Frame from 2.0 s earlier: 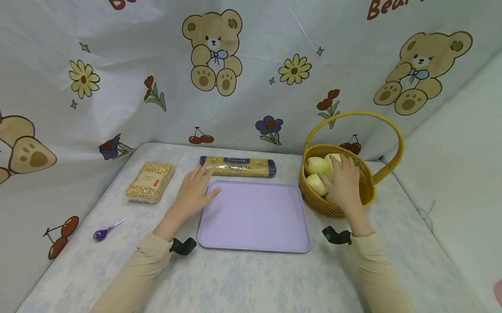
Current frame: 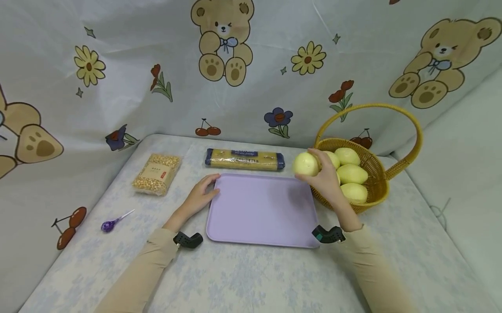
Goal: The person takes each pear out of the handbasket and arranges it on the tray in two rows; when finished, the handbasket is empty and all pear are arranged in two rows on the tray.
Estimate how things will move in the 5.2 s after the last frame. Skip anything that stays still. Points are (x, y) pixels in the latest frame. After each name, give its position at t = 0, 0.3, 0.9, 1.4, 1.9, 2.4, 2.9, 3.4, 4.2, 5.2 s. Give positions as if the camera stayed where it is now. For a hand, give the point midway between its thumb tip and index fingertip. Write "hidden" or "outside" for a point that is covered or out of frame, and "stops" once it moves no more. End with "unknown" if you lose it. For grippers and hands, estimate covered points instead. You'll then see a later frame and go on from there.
pale yellow pear: (306, 166) (268, 173) (240, 182) stops
right hand: (306, 162) (267, 170) (239, 180) (237, 180) (238, 180) (237, 181) (242, 174) (295, 159) (343, 161) (332, 173)

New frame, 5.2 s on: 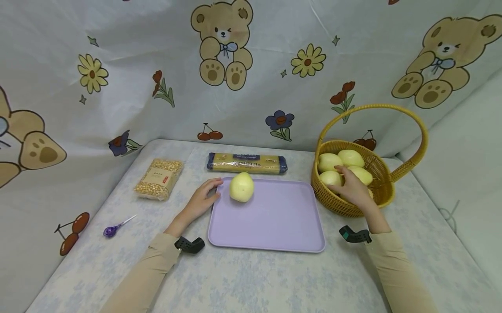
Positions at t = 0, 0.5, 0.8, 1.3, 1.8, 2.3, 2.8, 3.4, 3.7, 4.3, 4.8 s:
pale yellow pear: (330, 181) (331, 181) (332, 181) (332, 177) (335, 173) (338, 168) (327, 163) (280, 178) (272, 186) (270, 189) (269, 190)
right hand: (335, 175) (336, 177) (336, 178) (338, 173) (343, 168) (348, 163) (334, 159) (286, 174) (277, 183) (274, 187) (273, 189)

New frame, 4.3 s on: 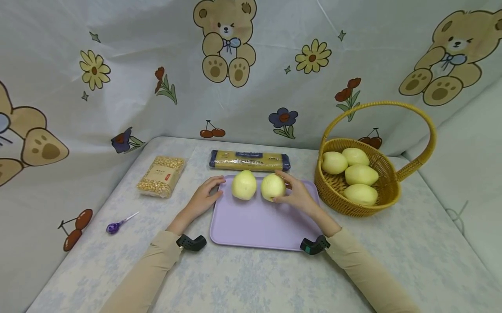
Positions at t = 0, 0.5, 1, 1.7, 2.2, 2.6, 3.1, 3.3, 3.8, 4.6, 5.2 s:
pale yellow pear: hidden hidden hidden hidden (357, 195) (357, 195) (359, 194) (359, 193) (358, 193) (356, 188) (344, 174)
right hand: (277, 185) (275, 188) (274, 189) (297, 176) (357, 174) (369, 179) (367, 187) (364, 187) (358, 187) (359, 181) (347, 166)

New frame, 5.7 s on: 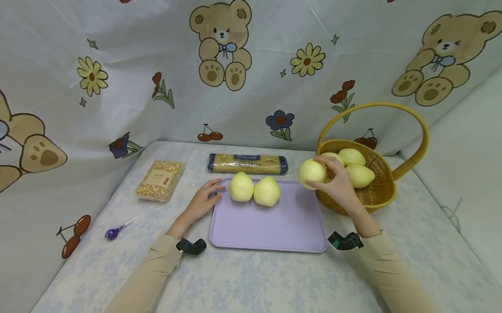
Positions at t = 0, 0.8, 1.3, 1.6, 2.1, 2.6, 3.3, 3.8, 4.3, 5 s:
pale yellow pear: (312, 174) (296, 191) stops
right hand: (315, 171) (295, 189) (292, 192) (292, 191) (307, 174) (354, 156) (364, 163) (361, 170) stops

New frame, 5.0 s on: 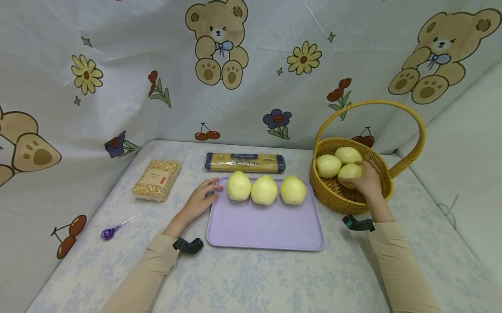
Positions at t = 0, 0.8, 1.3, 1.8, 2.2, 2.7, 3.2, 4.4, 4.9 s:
pale yellow pear: (351, 175) (323, 167) (269, 202) (241, 221) (239, 226) stops
right hand: (354, 170) (326, 163) (272, 200) (240, 221) (238, 227) (234, 226) (235, 223) (346, 156) (339, 164)

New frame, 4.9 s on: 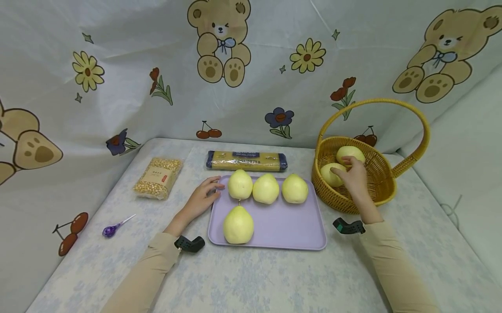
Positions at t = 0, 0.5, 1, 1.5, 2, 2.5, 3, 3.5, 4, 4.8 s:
pale yellow pear: (333, 174) (333, 173) (333, 173) (336, 162) (293, 187) (273, 217) (268, 224) (269, 225) stops
right hand: (341, 163) (337, 170) (337, 170) (340, 158) (296, 186) (275, 218) (270, 225) (270, 227) (268, 228) (304, 174)

